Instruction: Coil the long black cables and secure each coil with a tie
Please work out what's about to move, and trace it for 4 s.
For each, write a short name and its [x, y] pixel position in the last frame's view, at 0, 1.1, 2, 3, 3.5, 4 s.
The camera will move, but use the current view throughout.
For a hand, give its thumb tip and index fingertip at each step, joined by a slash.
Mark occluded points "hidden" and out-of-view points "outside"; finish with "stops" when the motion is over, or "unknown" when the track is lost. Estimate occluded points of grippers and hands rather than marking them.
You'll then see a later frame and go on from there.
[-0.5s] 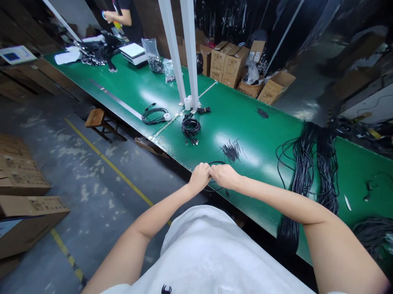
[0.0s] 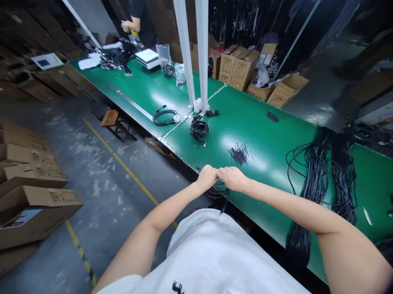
black cable: [216, 187] [221, 182] [223, 172] [199, 134] [189, 129] [189, 129]
left hand: [222, 177]/[220, 178] [221, 177]/[218, 182] [211, 160]/[218, 163] [191, 128]/[194, 128] [188, 126]/[185, 121] outside
right hand: [221, 177]/[221, 178] [228, 182]/[226, 182] [231, 160]/[229, 165] [225, 177]/[224, 176] [219, 206]/[219, 207] outside

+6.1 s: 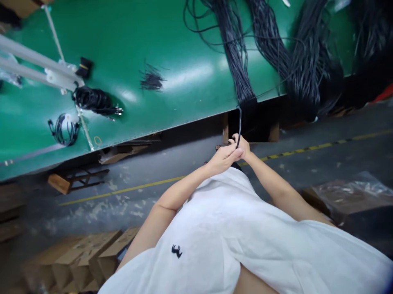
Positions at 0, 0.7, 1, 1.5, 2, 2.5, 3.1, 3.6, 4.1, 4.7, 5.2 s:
black cable: [239, 129] [243, 95] [232, 132] [225, 138] [229, 131] [191, 137] [200, 156] [184, 159] [174, 164] [157, 165] [188, 171]
open cardboard box: [252, 126] [252, 126] [252, 126] [257, 130] [254, 138] [249, 150] stops
left hand: [244, 149]/[241, 158] [240, 144]/[241, 141] [202, 163]/[197, 171] [193, 172]/[190, 180] [196, 166]/[196, 171] [149, 148]/[161, 143] [199, 160]/[204, 164] [166, 158]/[172, 160] [176, 161]/[185, 155] [133, 167]/[136, 167] [191, 175]/[198, 176]

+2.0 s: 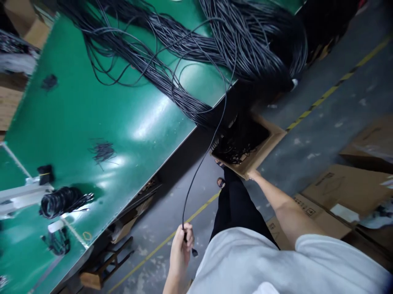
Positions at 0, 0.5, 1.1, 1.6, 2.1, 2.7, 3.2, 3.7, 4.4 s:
black cable: [206, 154] [147, 207] [166, 235] [155, 240] [136, 265] [126, 267] [154, 276] [138, 264] outside
open cardboard box: [242, 140] [242, 159] stops
left hand: [184, 227]/[191, 228] outside/[78, 277] [154, 260]/[176, 247] [124, 262]/[126, 269] [130, 270]/[149, 238] outside outside/[171, 276] [119, 263]/[120, 257] outside

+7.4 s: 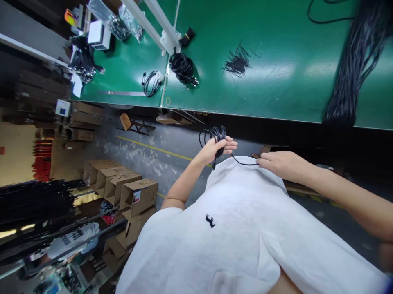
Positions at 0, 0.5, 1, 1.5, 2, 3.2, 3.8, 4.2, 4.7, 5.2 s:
black cable: [215, 140] [234, 163] [228, 150] [224, 151] [224, 125] [224, 91] [209, 104] [214, 110] [215, 101] [217, 94]
left hand: [228, 140]/[231, 141] [241, 181]/[243, 186] [222, 148]/[222, 154] [213, 142]/[216, 151] [217, 113]/[222, 128] [219, 80]/[224, 92] [214, 101]/[218, 101] [213, 95]/[214, 107] [207, 91]/[209, 82] [213, 90]/[211, 88]
right hand: [261, 163]/[263, 165] [243, 155]/[228, 155] [226, 147]/[230, 147] [217, 148]/[224, 149] [221, 127]/[226, 128] [222, 88]/[225, 92] [214, 100]/[216, 104] [215, 101]/[217, 103] [213, 89]/[219, 91] [214, 77]/[220, 80]

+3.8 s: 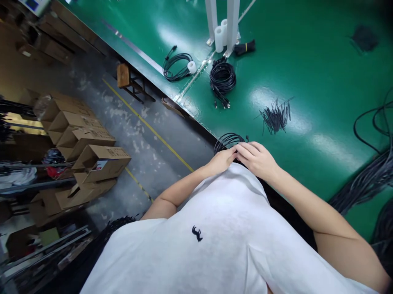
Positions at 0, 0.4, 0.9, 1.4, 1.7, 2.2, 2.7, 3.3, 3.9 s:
black cable: [229, 145] [231, 158] [236, 147] [242, 141] [250, 129] [250, 131] [258, 142] [237, 65] [224, 79]
black twist tie: hidden hidden [240, 135] [246, 130] [250, 129] [252, 135] hidden hidden hidden
left hand: [238, 154]/[240, 154] [242, 157]/[234, 161] [237, 139]/[243, 130] [243, 141]/[241, 135] [248, 143]/[251, 133] [252, 134]/[255, 140] [239, 136]/[242, 144] [219, 64]/[223, 68] [212, 93]/[213, 86]
right hand: [239, 158]/[237, 157] [239, 160]/[239, 157] [244, 143]/[247, 145] [251, 130]/[254, 134] [255, 136]/[254, 137] [254, 141]/[252, 145] [272, 144]/[271, 136] [263, 116]/[261, 118] [241, 194]/[240, 196]

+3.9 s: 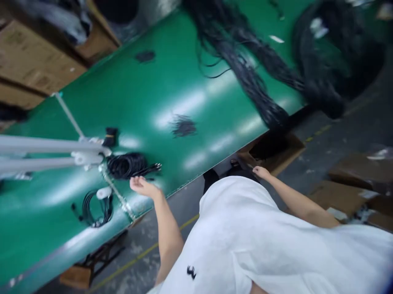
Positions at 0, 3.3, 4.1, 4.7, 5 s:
black cable: hidden [238, 255] [275, 220] [261, 214] [246, 225]
left hand: [142, 179]/[135, 175] [226, 261]/[238, 264] [277, 223]/[274, 217] [253, 227]/[267, 231] [242, 232]/[241, 223]
right hand: [249, 167]/[251, 168] [268, 186]/[263, 185] unknown

